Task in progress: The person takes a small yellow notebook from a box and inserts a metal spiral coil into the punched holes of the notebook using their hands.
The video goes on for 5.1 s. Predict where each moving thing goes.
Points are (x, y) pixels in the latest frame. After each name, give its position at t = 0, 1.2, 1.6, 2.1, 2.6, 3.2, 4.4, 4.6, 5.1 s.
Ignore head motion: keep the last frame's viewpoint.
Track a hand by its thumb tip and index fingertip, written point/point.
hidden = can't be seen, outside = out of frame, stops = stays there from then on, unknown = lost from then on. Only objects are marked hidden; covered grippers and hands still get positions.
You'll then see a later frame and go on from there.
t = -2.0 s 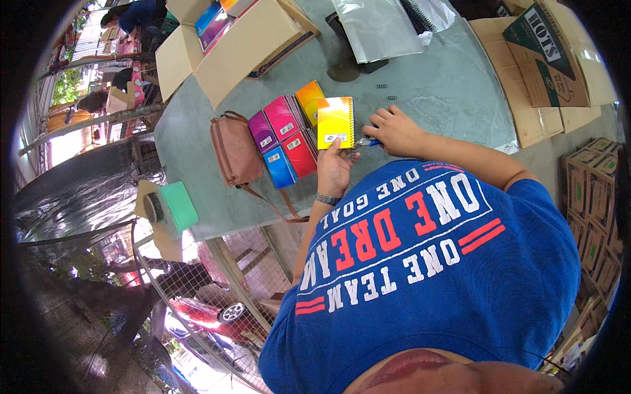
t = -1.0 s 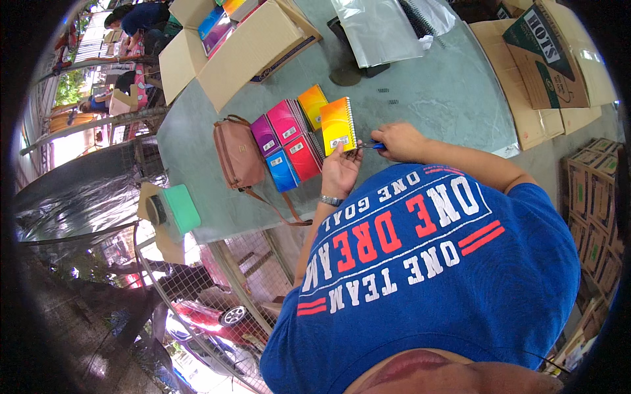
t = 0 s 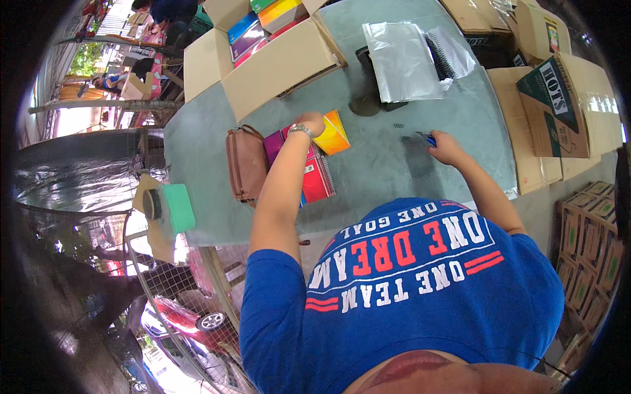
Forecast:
small yellow notebook: (279, 10) (279, 10) (279, 10) (279, 10) (279, 10) (282, 11) (394, 202) (394, 204) (392, 198)
blue-handled pliers: (430, 140) (454, 145) (453, 146) (450, 142) (456, 133) (468, 148) stops
black metal spiral coil: hidden hidden hidden hidden hidden (450, 77) (428, 126) (414, 168) (412, 167)
left hand: (319, 123)/(317, 123) (339, 131)/(326, 119) (342, 142)/(325, 125) (383, 139)/(375, 128) (354, 50)/(352, 50) (279, 21)/(275, 11) (385, 192)/(383, 189) (392, 187)/(384, 189) (390, 182)/(376, 185)
right hand: (428, 149)/(432, 138) (454, 156)/(458, 142) (453, 155)/(457, 142) (451, 154)/(456, 142) (453, 138)/(459, 130) (447, 75)/(450, 71) (424, 132)/(420, 126) (411, 177)/(406, 169) (410, 175)/(404, 168)

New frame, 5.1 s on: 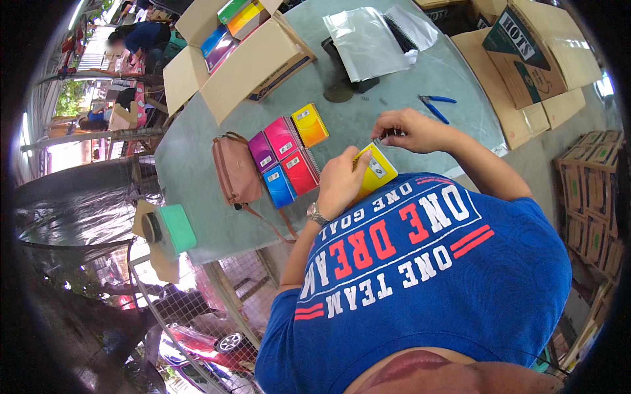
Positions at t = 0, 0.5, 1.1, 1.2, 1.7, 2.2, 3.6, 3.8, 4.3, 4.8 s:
small yellow notebook: (375, 169) (378, 165) (380, 159) (379, 159) (378, 160) (377, 159) stops
left hand: (369, 153)/(357, 161) (375, 147)/(362, 154) (379, 143)/(373, 137) (378, 142)/(371, 137) (376, 141)/(370, 138) (374, 139)/(368, 138) (372, 148)/(364, 144) (371, 147)/(364, 145) (366, 144)/(362, 147) (363, 151)/(362, 149)
right hand: (387, 143)/(380, 138) (388, 137)/(380, 138) (388, 134)/(382, 128) (388, 137)/(383, 131) (388, 136)/(382, 129) (384, 130)/(378, 124) (385, 129)/(376, 121) (386, 129)/(377, 121) (383, 130)/(379, 122) (391, 125)/(381, 118)

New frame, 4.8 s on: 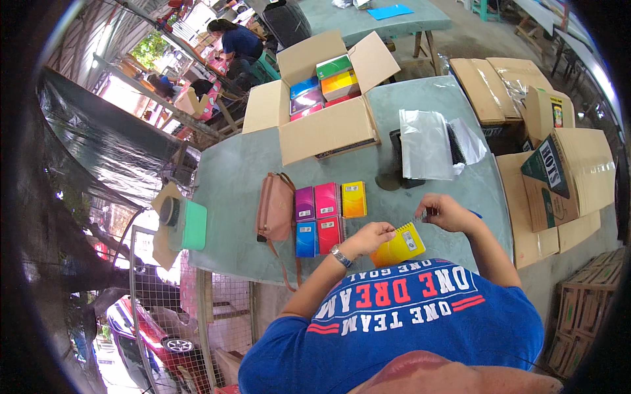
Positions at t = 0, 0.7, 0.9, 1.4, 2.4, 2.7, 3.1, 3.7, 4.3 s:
right hand: (425, 223)/(419, 215) (433, 211)/(432, 209) (431, 208)/(434, 208) (438, 203)/(436, 204) (434, 204)/(433, 208) (432, 202)/(433, 207) (430, 203)/(430, 207) (429, 200)/(428, 205) (427, 209)/(427, 212)

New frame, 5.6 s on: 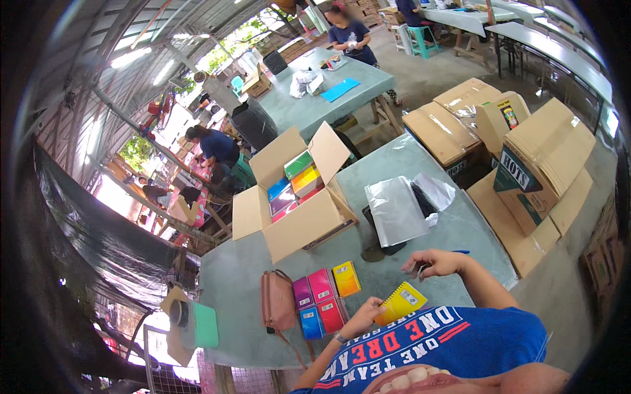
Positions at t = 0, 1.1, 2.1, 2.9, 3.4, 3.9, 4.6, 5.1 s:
small yellow notebook: (400, 303) (395, 307) (398, 307) (400, 304) (402, 304) (404, 304) (398, 306) (373, 283)
blue-handled pliers: (460, 252) (460, 252) (460, 252) (460, 252) (460, 252) (460, 252) (442, 264) (376, 299)
black metal spiral coil: (404, 282) (394, 291) (396, 291) (397, 293) (398, 292) (400, 293) (394, 296) (370, 283)
left hand: (382, 300)/(387, 305) (374, 309)/(376, 308) (378, 307)/(376, 306) (380, 304)/(377, 306) (378, 303)/(376, 306) (380, 306)/(377, 311) (380, 307)/(383, 307) (365, 301)/(365, 297)
right hand: (417, 277)/(409, 272) (410, 273)/(412, 275) (415, 272)/(417, 276) (414, 269)/(414, 277) (412, 271)/(413, 278) (413, 276)/(412, 282) (442, 270)/(444, 257) (383, 312)/(373, 298)

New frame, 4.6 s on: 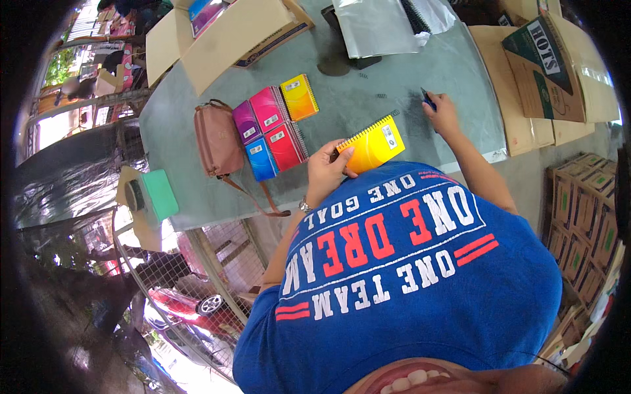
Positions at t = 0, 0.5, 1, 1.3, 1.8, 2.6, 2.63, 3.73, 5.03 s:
small yellow notebook: (372, 145) (341, 112) (339, 106) (335, 128) (343, 95) (324, 100) (324, 99) (332, 98) (366, 78)
blue-handled pliers: (429, 100) (350, 145) (358, 152) (366, 120) (374, 103) (352, 135) (351, 135) (357, 139) (399, 98)
black metal spiral coil: (367, 130) (334, 110) (333, 106) (331, 130) (353, 107) (336, 109) (336, 108) (339, 106) hidden
left hand: (348, 145)/(352, 144) (329, 136)/(327, 130) (325, 138)/(320, 123) (321, 138)/(319, 129) (329, 129)/(332, 117) (319, 124)/(330, 113) (319, 124)/(330, 113) (325, 127)/(334, 117) (359, 105)/(354, 87)
right hand: (425, 106)/(428, 91) (354, 155)/(340, 134) (350, 149)/(338, 139) (358, 149)/(347, 115) (352, 97)/(354, 82) (362, 134)/(355, 124) (362, 134)/(355, 124) (364, 152)/(364, 146) (392, 81)/(386, 84)

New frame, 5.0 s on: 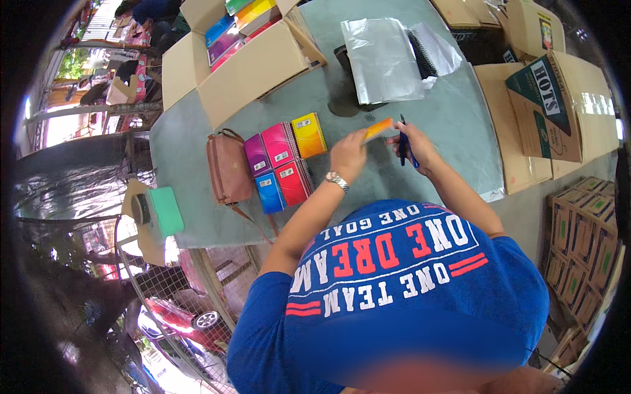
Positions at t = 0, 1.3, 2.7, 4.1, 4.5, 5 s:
small yellow notebook: (376, 130) (318, 141) stops
small yellow notebook: (257, 9) (257, 9) (256, 60) (368, 189) (368, 186) (368, 192)
blue-handled pliers: (404, 144) (450, 140) (460, 147) stops
black metal spiral coil: hidden hidden (432, 55) (382, 168) stops
left hand: (367, 147)/(363, 128) (328, 99)/(329, 93) (236, 62)/(240, 48) (364, 176)/(358, 172) (366, 172)/(360, 171) (368, 176)/(363, 161)
right hand: (399, 126)/(394, 128) (447, 124)/(451, 115) (438, 55)/(435, 50) (383, 179)/(373, 173) (380, 174)/(374, 169) (387, 183)/(378, 163)

